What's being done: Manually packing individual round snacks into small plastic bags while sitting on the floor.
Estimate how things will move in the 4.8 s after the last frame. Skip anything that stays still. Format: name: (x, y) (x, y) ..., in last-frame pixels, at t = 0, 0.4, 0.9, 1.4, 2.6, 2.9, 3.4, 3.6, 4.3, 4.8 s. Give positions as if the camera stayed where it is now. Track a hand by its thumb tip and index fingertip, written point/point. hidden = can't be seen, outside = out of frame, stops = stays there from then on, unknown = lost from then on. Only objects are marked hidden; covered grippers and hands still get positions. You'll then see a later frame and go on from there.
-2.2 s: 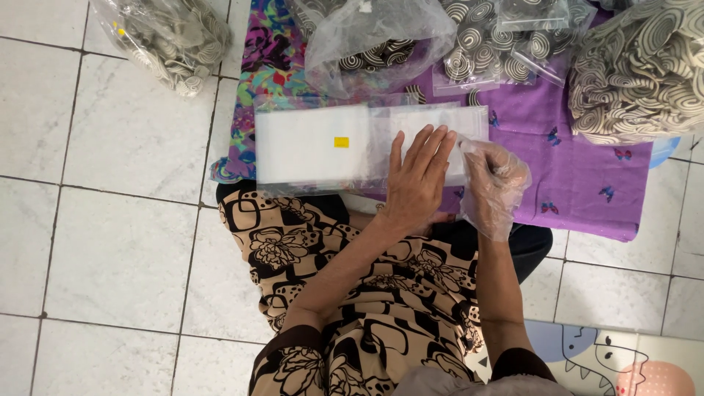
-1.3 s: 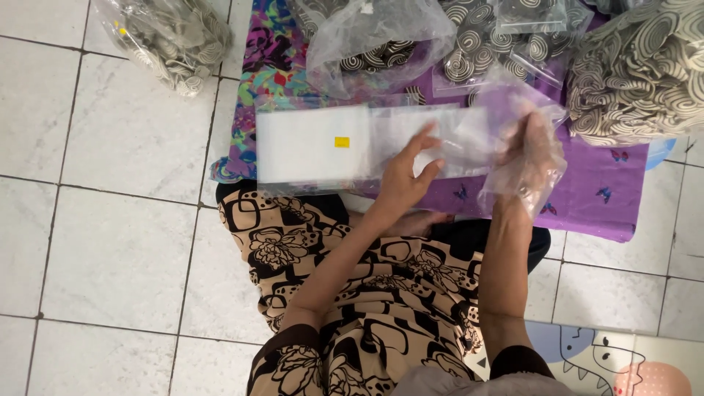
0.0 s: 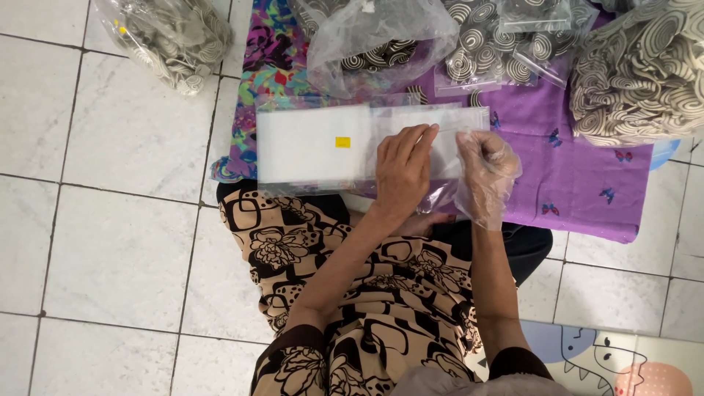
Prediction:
small clear plastic bag: (442, 174) (439, 178) (434, 183) (433, 183) (454, 188) (442, 119) (440, 97) (443, 92) (438, 95) (433, 89)
left hand: (426, 144)/(436, 126) (426, 148)/(437, 128) (428, 149)/(438, 135) (427, 150)/(438, 138) (432, 170)/(434, 171) (426, 136)/(428, 138) (419, 132)/(423, 136) (417, 131)/(418, 137) (411, 127)/(415, 143) (419, 128)/(425, 144)
right hand: (458, 137)/(461, 140) (461, 137)/(461, 141) (452, 141)/(456, 145) (453, 141)/(458, 145) (437, 160)/(444, 153) (433, 127)/(460, 88) (423, 134)/(426, 131) (426, 136)/(427, 133) (422, 151)/(427, 139) (413, 157)/(422, 129)

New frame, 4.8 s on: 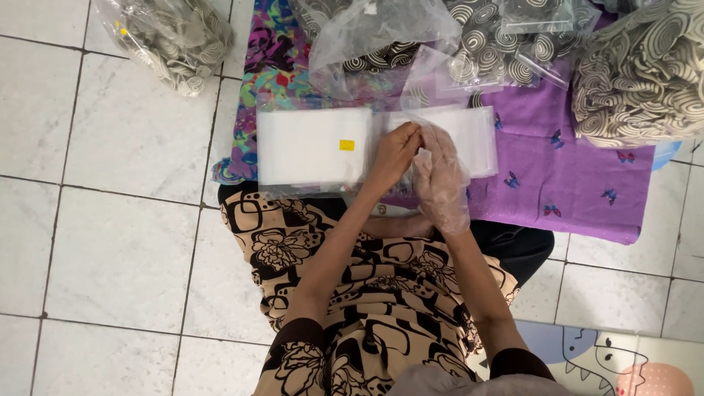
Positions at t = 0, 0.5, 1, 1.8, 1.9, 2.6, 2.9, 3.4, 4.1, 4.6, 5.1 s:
small clear plastic bag: (433, 90) (438, 96) (434, 104) (422, 121) (420, 124) (413, 115) (407, 110) (404, 127) (395, 125) (400, 127) (401, 119)
left hand: (419, 129)/(425, 145) (420, 145)/(422, 153) (422, 150)/(408, 165) (419, 104)/(444, 97) (417, 108)/(436, 95) (418, 117)/(431, 101) (417, 118)/(437, 110) (404, 114)/(425, 115) (396, 110)/(411, 93) (408, 127)/(428, 108) (389, 143)/(435, 125)
right hand: (414, 158)/(422, 130) (400, 135)/(421, 99) (396, 128)/(419, 85) (365, 176)/(395, 121) (370, 178)/(395, 130) (437, 170)/(433, 153) (431, 161)/(425, 141) (405, 167)/(395, 139) (378, 183)/(365, 133) (376, 192)/(380, 122) (360, 192)/(372, 121)

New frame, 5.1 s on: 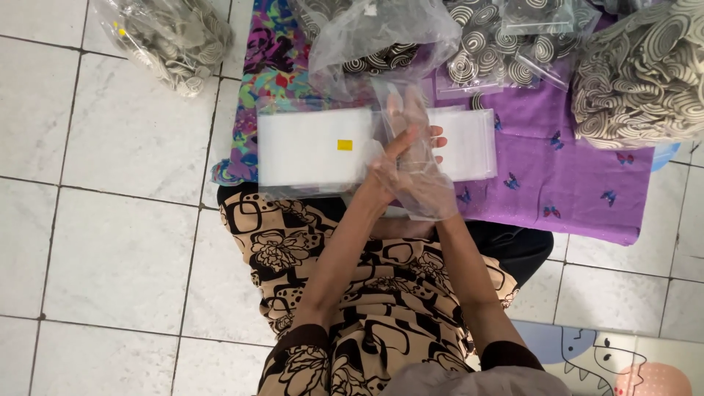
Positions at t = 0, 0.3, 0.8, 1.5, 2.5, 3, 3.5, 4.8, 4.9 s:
small clear plastic bag: (400, 123) (390, 122) (370, 123) (342, 127) (348, 82) (345, 89) (346, 93) stops
left hand: (389, 147)/(434, 128) (388, 112)/(414, 109) (376, 117)/(372, 84) (354, 120)/(344, 93) (358, 78)/(359, 55) (356, 83)/(360, 61) (358, 87)/(362, 63) stops
right hand: (360, 197)/(372, 125) (352, 204)/(368, 130) (366, 185)/(380, 138) (430, 109)/(413, 106) (415, 43)/(418, 32) (409, 49)/(414, 43) (409, 48)/(411, 55) (427, 61)/(417, 45) (426, 63)/(421, 50)

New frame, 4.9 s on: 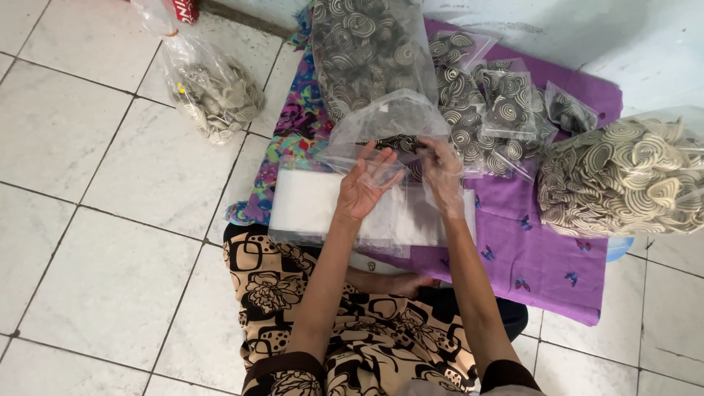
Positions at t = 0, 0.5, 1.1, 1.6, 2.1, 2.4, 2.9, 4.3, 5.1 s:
round dark spiral snack: (416, 171) (407, 189) (394, 184) (391, 186) (392, 185) (391, 183) (395, 172) (353, 164) (351, 165)
left hand: (364, 160)/(373, 143) (360, 158)/(372, 143) (360, 158)/(372, 142) (357, 158)/(371, 142) (361, 159)/(372, 142) (363, 162)/(370, 141) (374, 170)/(373, 140) (371, 166)/(371, 140) (370, 163)/(372, 141)
right hand: (421, 151)/(417, 141) (408, 191)/(400, 186) (395, 185)/(387, 171) (396, 187)/(390, 171) (395, 182)/(395, 175) (399, 180)/(400, 175) (397, 179)/(399, 163) (392, 140)/(395, 127) (406, 145)/(406, 143)

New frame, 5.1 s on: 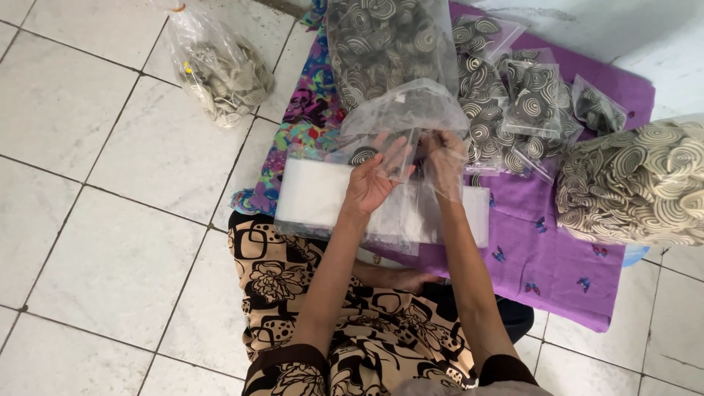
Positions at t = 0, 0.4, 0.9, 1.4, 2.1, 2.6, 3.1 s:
small clear plastic bag: (374, 154) (374, 154) (374, 154) (376, 153) (385, 156) (406, 164) (405, 164)
round dark spiral snack: (363, 157) (363, 157) (362, 156) (362, 158) (370, 161) (395, 164) (394, 162)
round dark spiral snack: hidden (432, 141) (423, 156) (399, 146) (401, 156) (421, 168) (415, 166)
right hand: (421, 138)/(421, 136) (439, 145)/(444, 133) (429, 158)/(432, 144) (416, 151)/(422, 130) (415, 159)/(428, 129) (442, 160)/(435, 154) (415, 176)/(422, 170)

